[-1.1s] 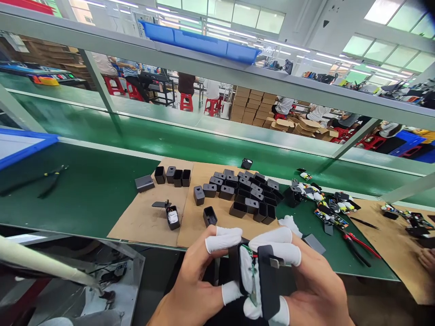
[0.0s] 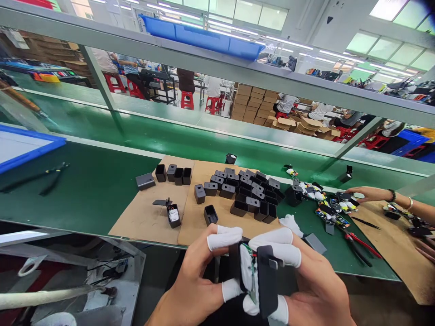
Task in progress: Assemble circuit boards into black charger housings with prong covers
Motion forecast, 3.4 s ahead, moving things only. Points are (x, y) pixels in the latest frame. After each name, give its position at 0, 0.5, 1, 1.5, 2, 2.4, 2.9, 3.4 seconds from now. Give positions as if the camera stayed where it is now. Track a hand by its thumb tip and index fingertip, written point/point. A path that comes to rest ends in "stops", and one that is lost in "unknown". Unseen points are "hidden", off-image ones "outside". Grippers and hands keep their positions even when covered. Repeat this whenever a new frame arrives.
black charger housing: (237, 269) (236, 268) (236, 268) (237, 268) (239, 265) (240, 267) (246, 277) (246, 272)
green circuit board with prong cover: (257, 276) (257, 277) (258, 276) (256, 273) (251, 265) (249, 265) (254, 275) (254, 272)
left hand: (241, 279)/(239, 238) (244, 280)/(241, 238) (246, 280)/(242, 239) (245, 278)/(242, 238) (247, 289)/(239, 239) (250, 301)/(232, 239) (250, 301)/(241, 250) (249, 293)/(238, 242)
right hand: (249, 292)/(250, 254) (250, 290)/(250, 255) (250, 291)/(251, 253) (246, 290)/(249, 257) (236, 294)/(246, 249) (241, 294)/(247, 243) (258, 277)/(259, 242) (260, 274)/(263, 245)

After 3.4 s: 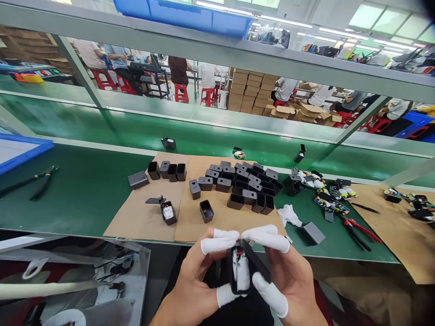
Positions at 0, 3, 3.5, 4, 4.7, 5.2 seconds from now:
black charger housing: (237, 270) hidden hidden (222, 273) (216, 312) (217, 311)
green circuit board with prong cover: (245, 270) hidden hidden (239, 225) stops
green circuit board with prong cover: (239, 154) (183, 151) (216, 156) (272, 267) outside outside
right hand: (251, 272)/(253, 242) (178, 151)/(183, 148) (207, 180)/(211, 165) (287, 293)/(265, 230) outside/(255, 302) outside/(258, 293)

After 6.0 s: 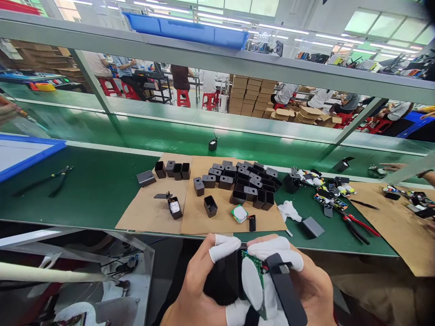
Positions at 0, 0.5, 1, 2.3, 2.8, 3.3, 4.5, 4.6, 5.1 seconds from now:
black charger housing: (224, 278) (223, 279) (223, 279) (219, 281) (221, 283) (225, 282) (217, 286) stops
green circuit board with prong cover: (259, 282) (256, 282) (254, 279) (247, 278) (254, 288) (267, 296) (246, 289) (246, 288) (243, 286)
left hand: (246, 296)/(239, 247) (250, 299)/(241, 248) (250, 304)/(238, 247) (249, 307)/(236, 251) (251, 314)/(239, 251) (245, 310)/(234, 254) (254, 325)/(237, 253) (253, 321)/(237, 254) (252, 320)/(237, 255)
right hand: (262, 325)/(259, 264) outside/(254, 264) (240, 323)/(249, 263) (241, 312)/(248, 255) (248, 308)/(252, 266) (281, 319)/(267, 266) (249, 317)/(248, 267) (249, 315)/(247, 265) (238, 309)/(241, 262)

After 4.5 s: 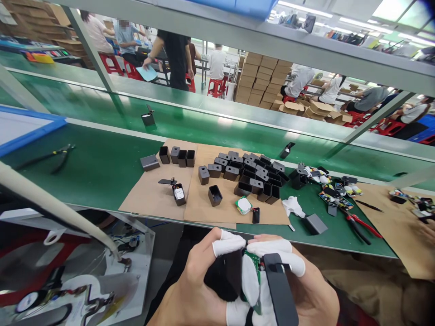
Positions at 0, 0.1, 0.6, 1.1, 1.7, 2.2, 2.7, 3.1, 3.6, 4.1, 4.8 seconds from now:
black charger housing: (225, 275) (225, 275) (224, 276) (235, 269) (232, 262) (232, 240) (229, 245) (229, 261) (233, 263) (231, 256) (228, 248)
green circuit board with prong cover: (258, 282) (258, 281) (254, 278) (250, 255) (235, 231) (229, 218) (226, 223) (227, 234) (229, 234) (229, 228) (226, 226)
left hand: (262, 316)/(249, 245) (260, 311)/(248, 245) (260, 311)/(248, 247) (250, 293)/(238, 237) (213, 243)/(222, 225) (237, 258)/(219, 229) (230, 253)/(212, 236) (226, 272)/(204, 252) (229, 272)/(210, 246) (238, 266)/(214, 240) (229, 253)/(214, 233)
right hand: (261, 311)/(260, 260) (261, 308)/(259, 258) (247, 300)/(253, 254) (241, 282)/(251, 233) (235, 286)/(249, 242) (245, 235)/(240, 221) (230, 229)/(234, 225) (231, 238)/(234, 236) (234, 241)/(240, 240) (232, 240)/(236, 233) (225, 232)/(234, 232)

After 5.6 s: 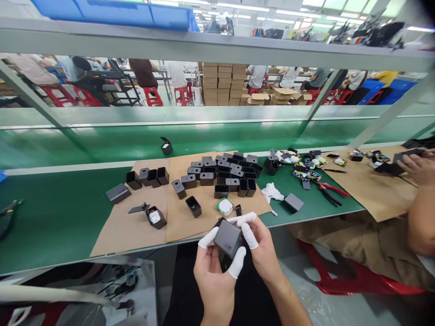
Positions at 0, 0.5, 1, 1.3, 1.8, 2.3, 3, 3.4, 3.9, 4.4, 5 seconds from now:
black charger housing: (228, 238) (264, 213) (260, 206) (260, 207) (259, 207) (259, 206) (257, 206) (258, 207) (257, 206) stops
green circuit board with prong cover: (221, 221) (261, 205) (263, 201) (263, 202) (261, 203) (261, 201) (260, 201) (260, 201) (260, 200) (256, 201) (257, 202)
left hand: (240, 248)/(216, 231) (257, 227)/(251, 211) (223, 245)/(218, 233) (213, 242)/(211, 230) (190, 230)/(189, 223) (194, 225)/(191, 223) (191, 226)/(189, 223) (191, 225)/(190, 223) (191, 225)/(190, 224) (190, 226)/(190, 225) (189, 228)/(187, 225)
right hand: (241, 227)/(238, 227) (259, 214)/(262, 199) (260, 213)/(264, 203) (260, 213)/(260, 206) (258, 213)/(263, 204) (257, 213)/(255, 204) (256, 213)/(262, 205) (256, 213)/(262, 205) (257, 213)/(255, 204) (252, 212)/(251, 203) (252, 212)/(251, 202)

